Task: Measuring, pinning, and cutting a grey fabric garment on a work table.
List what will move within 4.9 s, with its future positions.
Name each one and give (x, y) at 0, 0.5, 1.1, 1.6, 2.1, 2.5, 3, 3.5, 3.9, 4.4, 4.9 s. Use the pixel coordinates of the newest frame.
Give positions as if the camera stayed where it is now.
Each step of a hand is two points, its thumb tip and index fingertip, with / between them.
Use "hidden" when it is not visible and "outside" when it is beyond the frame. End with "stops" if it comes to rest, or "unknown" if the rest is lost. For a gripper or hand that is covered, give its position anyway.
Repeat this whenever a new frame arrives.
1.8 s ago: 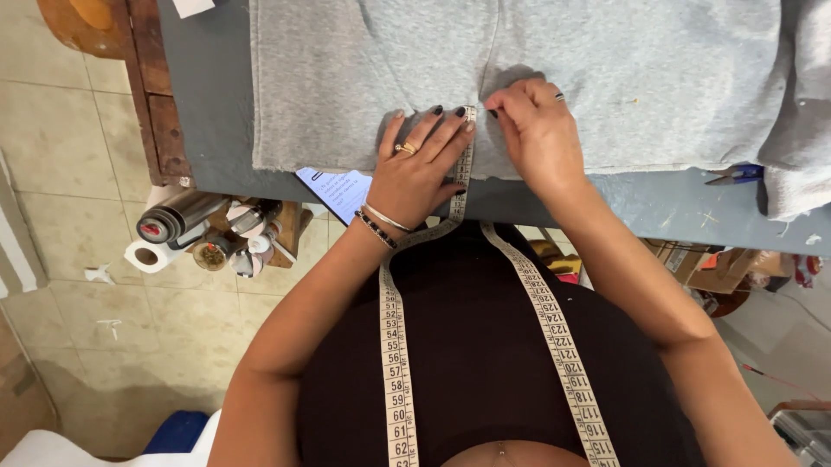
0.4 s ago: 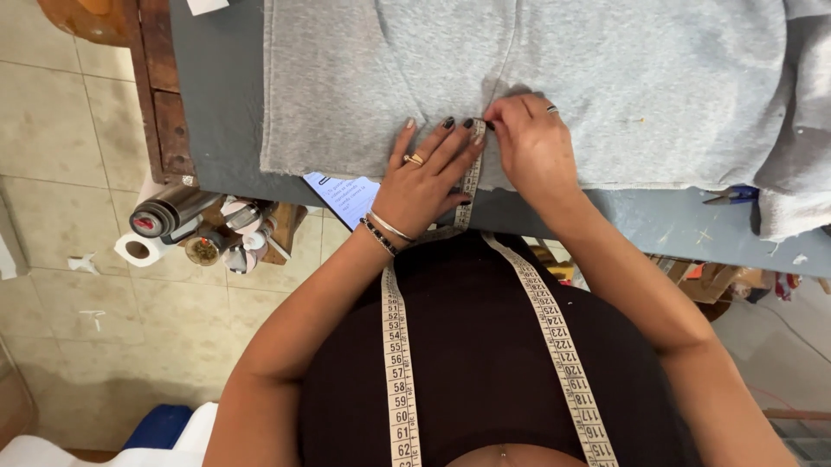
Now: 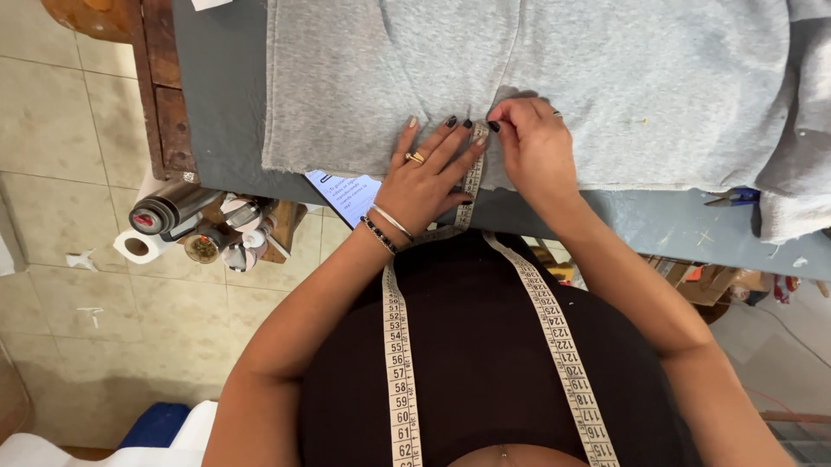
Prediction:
white measuring tape: (390, 283) (393, 287) (423, 294) (424, 296) (291, 272) (241, 254) (251, 258) (260, 265) (222, 274) (198, 259) (203, 259)
left hand: (468, 198)/(484, 144) (469, 196)/(484, 143) (485, 162)/(486, 136) (476, 188)/(477, 171) (262, 132)/(248, 95) (277, 122)/(272, 82) (262, 108)/(250, 60) (261, 117)/(275, 114) (265, 147)/(280, 92) (265, 150)/(280, 99) (266, 142)/(276, 101)
right hand: (498, 121)/(497, 119) (495, 117)/(486, 113) (504, 143)/(492, 121) (491, 193)/(489, 166) (367, 203)/(377, 197) (281, 154)/(282, 118) (257, 155)/(263, 115) (271, 203)/(283, 183) (260, 192)/(261, 195) (254, 195)/(257, 196) (261, 197)/(264, 197)

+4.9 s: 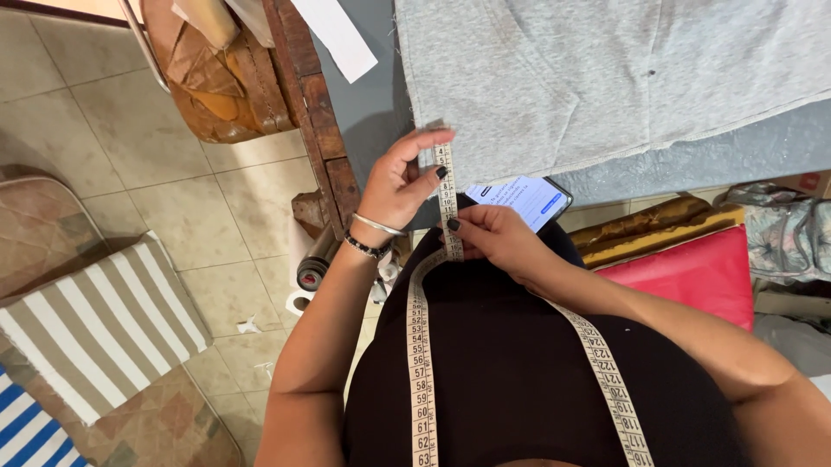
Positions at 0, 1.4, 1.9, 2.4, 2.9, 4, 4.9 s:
grey sweatshirt garment: (621, 67) outside outside stops
white measuring tape: (417, 296) (493, 240) (539, 249) (544, 245) (552, 281) (423, 280) (419, 272)
blue-headed sewing pin: hidden hidden hidden outside outside (447, 110) (447, 112)
left hand: (443, 171)/(447, 129) (444, 142)/(440, 122) (453, 137)/(448, 125) (459, 138)/(450, 124) (460, 114)/(460, 93) (434, 134)/(429, 113) (433, 132)/(422, 111)
right hand: (445, 224)/(442, 224) outside outside outside outside (457, 104)/(450, 104) (453, 106)/(444, 104)

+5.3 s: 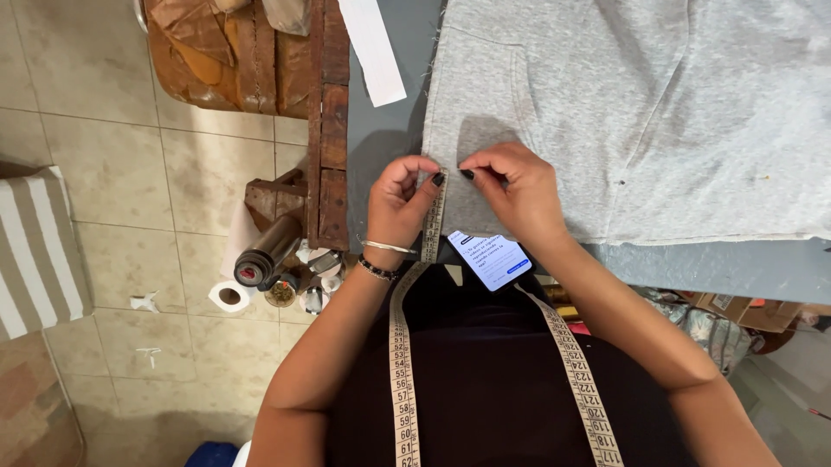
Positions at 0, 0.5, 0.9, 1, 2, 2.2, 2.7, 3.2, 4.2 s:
white measuring tape: (397, 314) (399, 313) (401, 313) (398, 313) (409, 317) (406, 323) (399, 337) (393, 340) (388, 340)
left hand: (440, 173)/(437, 161) (443, 173)/(432, 165) (442, 176)/(429, 166) (441, 176)/(421, 163) (432, 175)/(409, 151) stops
right hand: (470, 170)/(464, 166) (464, 168)/(470, 154) (464, 167)/(481, 150) (466, 168)/(483, 149) (581, 262)/(581, 243) (524, 264)/(519, 249) (455, 282)/(449, 279) (434, 269)/(428, 269) (430, 277)/(425, 275)

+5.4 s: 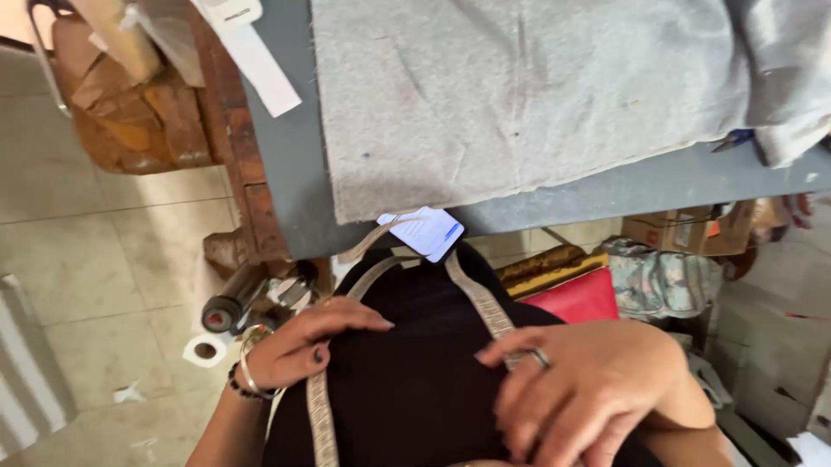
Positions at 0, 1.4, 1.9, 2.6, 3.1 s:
grey sweatshirt garment: (552, 78) (545, 81) (516, 26) (571, 27) outside
white measuring tape: (318, 383) (385, 355) stops
smartphone with lit screen: (423, 231) (423, 231) (376, 241) (238, 144) (254, 101)
left hand: (326, 355)/(383, 329) (351, 134)/(352, 135) (356, 267)/(369, 274) (214, 178)/(227, 180) (257, 109)/(239, 31)
right hand: outside (487, 231)/(480, 221) (408, 274)/(379, 227) (374, 226)/(352, 199) (459, 193)/(453, 163)

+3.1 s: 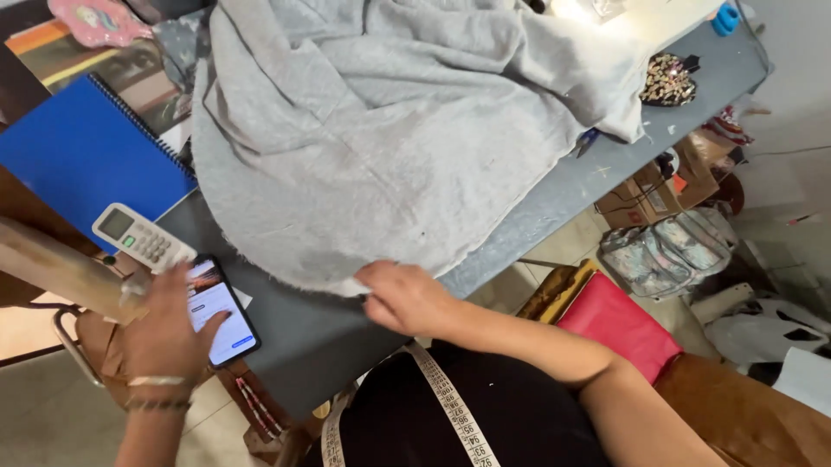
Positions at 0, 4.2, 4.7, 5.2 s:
grey sweatshirt garment: (396, 130) hidden hidden (454, 148)
smartphone with lit screen: (218, 309) hidden hidden (228, 341)
large metal scissors: hidden (493, 31) (475, 116) outside
long grey fabric scrap strip: hidden (475, 93) (465, 42) outside
right hand: (371, 300)/(359, 281) (484, 65)/(462, 40) (484, 125)/(456, 110) (508, 2)/(520, 14)

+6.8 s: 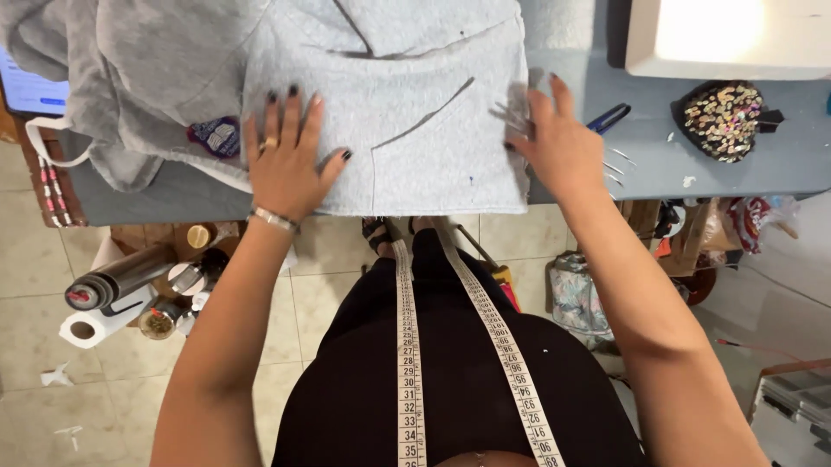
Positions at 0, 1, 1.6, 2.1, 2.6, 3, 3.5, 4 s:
grey sweatshirt garment: (318, 84) (317, 121) (326, 113) (324, 115) (326, 121) stops
large metal scissors: (571, 145) (544, 264) (536, 286) (500, 279) (495, 271) (486, 260) (480, 242) (475, 230)
left hand: (344, 155)/(319, 101) (457, 253)/(460, 244) (454, 206)/(450, 227) (474, 206)/(473, 222) (471, 211)/(470, 227) stops
right hand: (510, 140)/(532, 96) (509, 288)/(507, 281) (541, 323)/(523, 293) (485, 309)/(485, 304) (482, 302)/(481, 304) (473, 299)/(476, 300) (466, 281)/(469, 281) (459, 266)/(463, 263)

